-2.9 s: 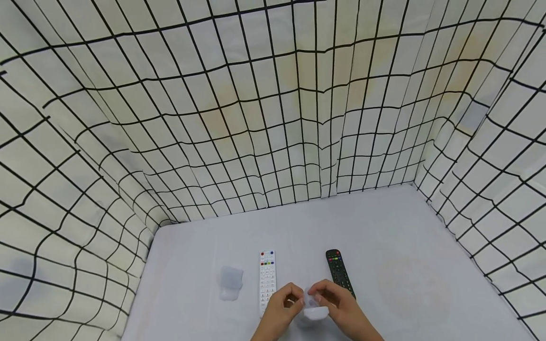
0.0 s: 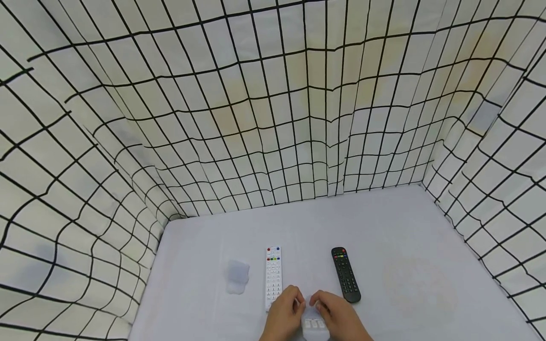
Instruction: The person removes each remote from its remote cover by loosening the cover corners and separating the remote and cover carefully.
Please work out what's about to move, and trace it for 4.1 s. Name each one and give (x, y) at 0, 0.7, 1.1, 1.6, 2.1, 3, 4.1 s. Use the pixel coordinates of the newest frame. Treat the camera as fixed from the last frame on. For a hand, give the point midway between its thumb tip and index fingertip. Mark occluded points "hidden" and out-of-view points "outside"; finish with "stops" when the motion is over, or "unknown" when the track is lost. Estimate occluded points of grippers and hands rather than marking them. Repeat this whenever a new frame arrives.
light gray remote: (315, 328) (318, 326) (317, 324) (320, 313) (316, 312) (313, 312) (283, 282)
translucent remote cover: (311, 314) (311, 316) (315, 329) (320, 326) (316, 328) (314, 327) (303, 307)
left hand: (294, 301) (292, 298) (308, 316) (310, 310) (307, 307) (305, 305) (264, 263)
right hand: (303, 303) (304, 302) (299, 302) (298, 301) (290, 298) (289, 298) (302, 300)

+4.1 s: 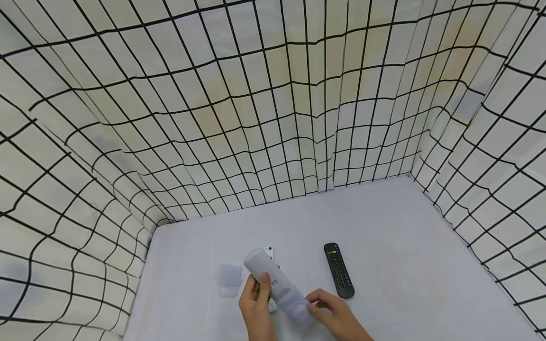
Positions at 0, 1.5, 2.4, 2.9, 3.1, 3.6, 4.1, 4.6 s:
light gray remote: (275, 283) (268, 285) (256, 290) (251, 291) (248, 290) (237, 288) (228, 286) (282, 299)
translucent remote cover: (295, 308) (291, 308) (276, 314) (278, 317) (278, 321) (277, 320) (307, 294) (316, 266)
left hand: (255, 266) (250, 264) (236, 263) (231, 264) (228, 263) (210, 266) (204, 262) (260, 261)
right hand: (295, 301) (288, 306) (282, 320) (281, 326) (281, 327) (286, 331) (306, 302) (319, 274)

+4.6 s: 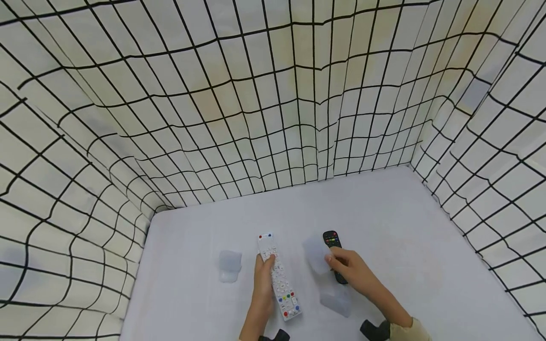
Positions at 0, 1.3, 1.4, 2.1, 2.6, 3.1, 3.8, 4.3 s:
light gray remote: (282, 286) (303, 277) stops
translucent remote cover: (317, 255) (308, 216) stops
crumpled translucent remote cover: (336, 301) (336, 301) (336, 301) (336, 301) (336, 301) (336, 301) (334, 297) (342, 239)
left hand: (260, 250) (281, 253) (276, 252) (264, 267) (268, 267) (283, 271) (286, 270) (271, 274)
right hand: (319, 262) (307, 222) (309, 222) (312, 244) (316, 251) (311, 279) (319, 286) (331, 234)

